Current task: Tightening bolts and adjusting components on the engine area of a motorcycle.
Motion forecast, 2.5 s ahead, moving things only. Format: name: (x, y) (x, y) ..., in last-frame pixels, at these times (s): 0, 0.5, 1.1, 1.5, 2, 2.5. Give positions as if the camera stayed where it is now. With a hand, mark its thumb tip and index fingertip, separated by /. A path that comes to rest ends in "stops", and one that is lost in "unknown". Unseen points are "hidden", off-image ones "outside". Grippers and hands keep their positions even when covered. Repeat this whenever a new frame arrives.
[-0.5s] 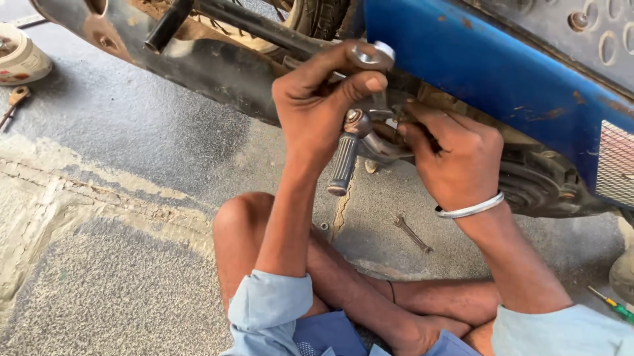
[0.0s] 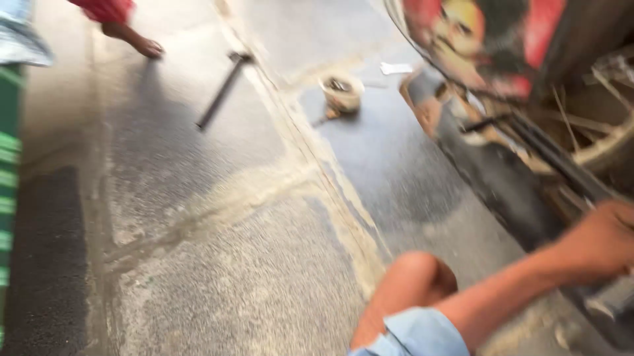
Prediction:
left hand: outside (625, 236)/outside outside outside outside outside

